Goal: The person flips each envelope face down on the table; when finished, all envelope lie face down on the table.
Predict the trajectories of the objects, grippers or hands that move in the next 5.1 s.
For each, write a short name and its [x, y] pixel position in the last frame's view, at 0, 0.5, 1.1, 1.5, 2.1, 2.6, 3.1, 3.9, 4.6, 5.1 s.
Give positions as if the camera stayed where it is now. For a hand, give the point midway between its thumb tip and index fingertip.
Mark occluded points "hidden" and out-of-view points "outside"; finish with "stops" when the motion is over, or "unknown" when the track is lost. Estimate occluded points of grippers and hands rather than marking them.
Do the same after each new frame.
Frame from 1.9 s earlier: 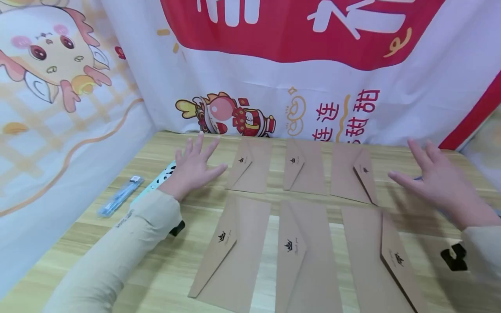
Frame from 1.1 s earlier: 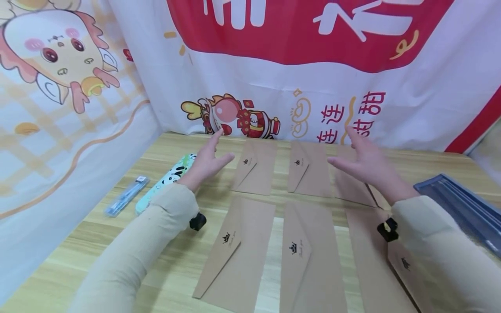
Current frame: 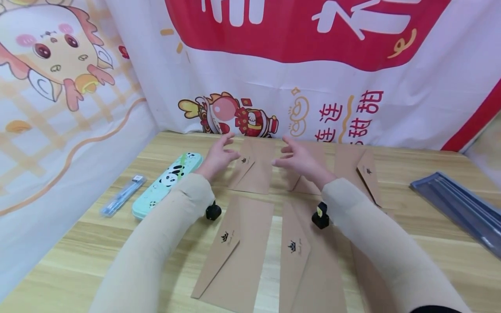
brown paper envelope: [252, 165] [252, 165] [252, 165] [252, 165] [244, 164] [238, 161] [247, 156] [255, 160] [258, 157] [266, 151]
left hand: [234, 143] [239, 155] [235, 160] [232, 158] [223, 155] [221, 149] [237, 140] [253, 139] [254, 137] [260, 136]
right hand: [273, 148] [271, 161] [268, 163] [266, 163] [257, 162] [252, 165] [252, 160] [245, 162] [251, 166] [270, 156]

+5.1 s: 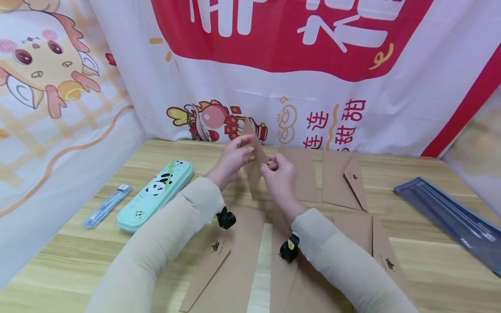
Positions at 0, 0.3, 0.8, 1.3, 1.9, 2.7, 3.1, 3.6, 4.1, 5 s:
brown paper envelope: [255, 157] [251, 138] [260, 131] [254, 141] [249, 167] [246, 172] [247, 172] [248, 167] stops
left hand: [249, 143] [231, 151] [236, 160] [231, 163] [221, 177] [217, 184] [219, 179] [246, 170] [273, 172] [279, 179]
right hand: [259, 162] [269, 158] [273, 161] [270, 161] [259, 178] [260, 181] [264, 178] [285, 170] [309, 173] [313, 180]

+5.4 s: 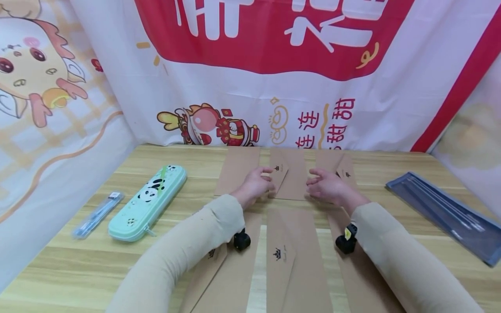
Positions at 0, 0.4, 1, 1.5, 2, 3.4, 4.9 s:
brown paper envelope: [288, 174] [286, 172] [275, 168] [263, 162] [275, 173] [279, 159] [285, 146]
left hand: [271, 179] [269, 176] [256, 173] [249, 166] [271, 158] [280, 151] [262, 168]
right hand: [305, 179] [303, 179] [288, 179] [274, 179] [275, 178] [280, 173] [293, 169]

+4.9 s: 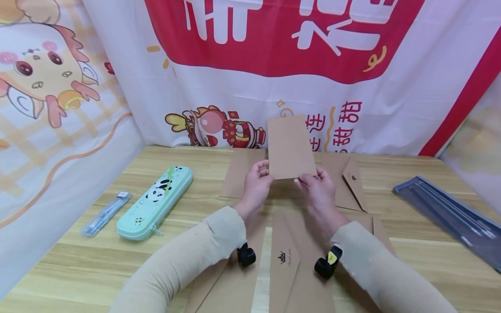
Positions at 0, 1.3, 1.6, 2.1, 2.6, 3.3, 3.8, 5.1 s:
brown paper envelope: [291, 148] [290, 175] [288, 176] [283, 173] stops
brown paper envelope: [344, 180] [344, 180] [344, 180] [344, 180] [344, 180] [344, 180] [344, 180] [327, 178]
left hand: [268, 170] [268, 188] [266, 189] [267, 183] [290, 179] [318, 179] [322, 187] [309, 182]
right hand: [299, 171] [305, 187] [303, 190] [306, 187] [325, 179] [354, 177] [362, 184] [345, 182]

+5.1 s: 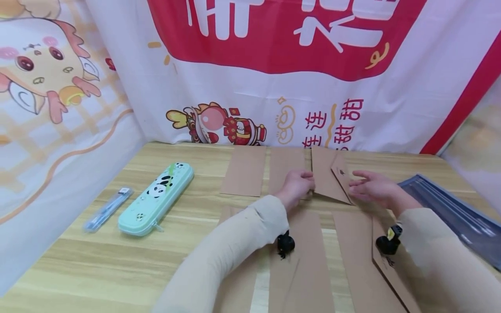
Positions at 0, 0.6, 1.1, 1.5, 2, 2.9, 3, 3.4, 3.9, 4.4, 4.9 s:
brown paper envelope: [330, 174] [318, 169] [324, 166] [331, 174] [328, 164] [335, 155] [336, 153] [345, 151] [341, 159] [341, 170] [341, 174]
left hand: [310, 180] [302, 174] [317, 164] [329, 163] [331, 163] [319, 172] [318, 172] [322, 173] [319, 176] [321, 185] [320, 187]
right hand: [347, 180] [332, 179] [327, 181] [326, 181] [329, 179] [354, 172] [356, 170] [362, 175] [358, 178] [360, 187] [360, 189]

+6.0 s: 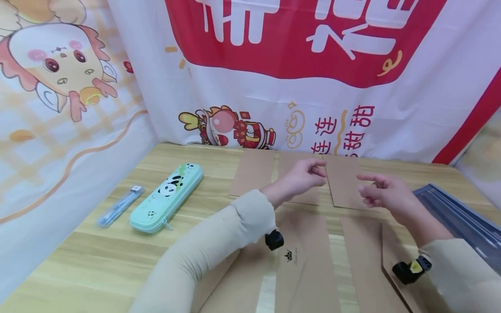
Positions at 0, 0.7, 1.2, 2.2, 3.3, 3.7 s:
brown paper envelope: [240, 272] [240, 272] [240, 272] [224, 254] [239, 245] [247, 237]
left hand: [322, 172] [259, 186] [223, 204] [217, 206] [244, 183] [252, 184]
right hand: [353, 181] [308, 198] [275, 216] [256, 209] [246, 204] [261, 194]

